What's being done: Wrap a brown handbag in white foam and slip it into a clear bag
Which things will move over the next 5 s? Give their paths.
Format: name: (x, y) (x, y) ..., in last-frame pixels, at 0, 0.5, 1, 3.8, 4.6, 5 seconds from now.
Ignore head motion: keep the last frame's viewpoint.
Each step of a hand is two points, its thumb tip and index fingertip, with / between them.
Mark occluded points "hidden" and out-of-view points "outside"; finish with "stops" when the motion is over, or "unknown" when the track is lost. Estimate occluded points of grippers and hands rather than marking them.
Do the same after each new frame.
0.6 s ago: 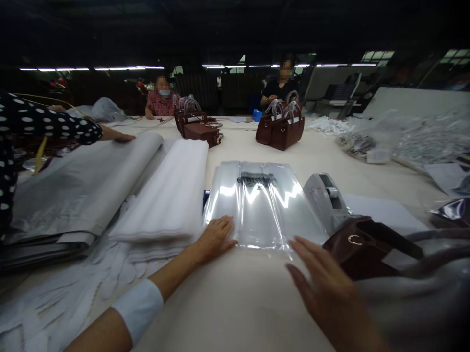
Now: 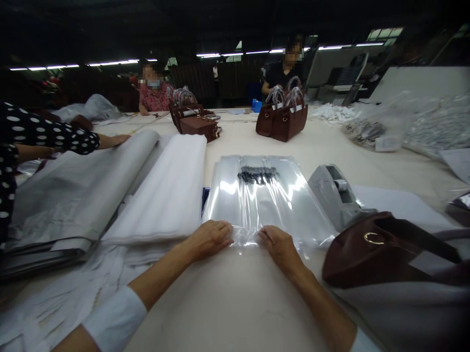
brown handbag wrapped in white foam: (397, 274) (397, 274) (397, 274) (345, 339) (298, 264) (300, 243)
clear plastic bag with black print: (261, 198) (253, 205) (257, 201) (259, 219) (248, 200) (239, 202)
left hand: (231, 241)/(233, 233) (231, 225)/(217, 225) (244, 215)/(240, 220) (284, 218)/(273, 217) (226, 250)/(230, 233) (226, 241)/(229, 238)
right hand: (261, 233)/(261, 239) (265, 227)/(264, 230) (264, 224)/(265, 227) outside/(442, 326) (374, 313)/(403, 350) (358, 287)/(363, 300)

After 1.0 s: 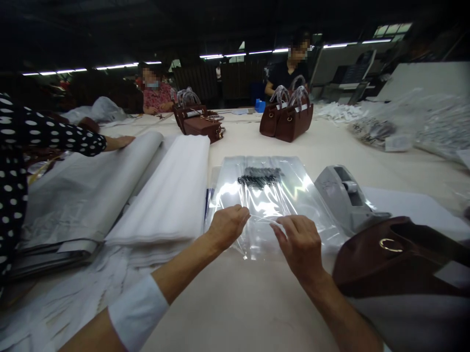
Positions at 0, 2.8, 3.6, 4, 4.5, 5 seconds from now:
brown handbag wrapped in white foam: (404, 282) (359, 351) (306, 269) (307, 247) (303, 243) (287, 246)
clear plastic bag with black print: (264, 203) (265, 212) (255, 197) (250, 198) (230, 200) (232, 198)
left hand: (249, 217)/(245, 222) (293, 222)/(281, 220) (231, 253)/(236, 236) (232, 244)/(235, 241) (281, 217)/(259, 176) (292, 179)/(292, 184)
right hand: (271, 227)/(272, 230) outside (393, 327)/outside (373, 296)/(379, 310) (374, 285)/(364, 288) (382, 277)/(352, 269)

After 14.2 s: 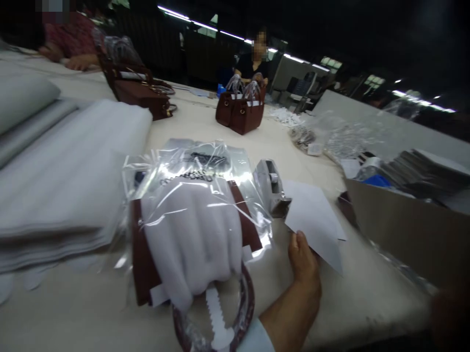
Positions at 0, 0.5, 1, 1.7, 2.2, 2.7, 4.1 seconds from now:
brown handbag wrapped in white foam: (195, 240) (195, 240) (195, 240) (195, 250) (197, 218) (196, 219) (186, 170)
clear plastic bag with black print: (192, 205) (192, 205) (178, 207) (190, 209) (199, 211) (201, 207) (183, 230)
white and brown cardboard sheet: hidden hidden outside (196, 237) (196, 193) (201, 187) hidden
white and brown cardboard sheet: hidden (309, 251) (309, 251) (316, 229) (380, 336) outside (155, 264)

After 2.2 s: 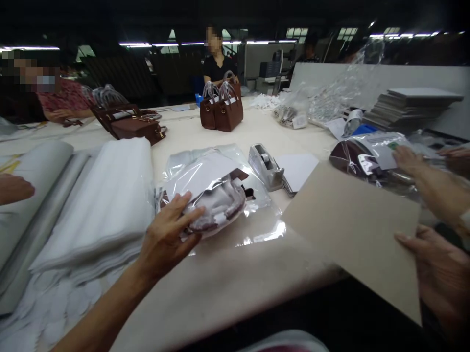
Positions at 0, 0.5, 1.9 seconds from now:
brown handbag wrapped in white foam: (209, 196) (208, 195) (190, 164)
clear plastic bag with black print: (209, 194) (210, 190) (202, 209)
white and brown cardboard sheet: (360, 235) (274, 287) (191, 225)
left hand: (200, 230)/(204, 211) (199, 219)/(200, 200) (169, 146)/(170, 145)
right hand: (396, 235)/(386, 219) (305, 264)/(297, 249) (213, 186)/(223, 196)

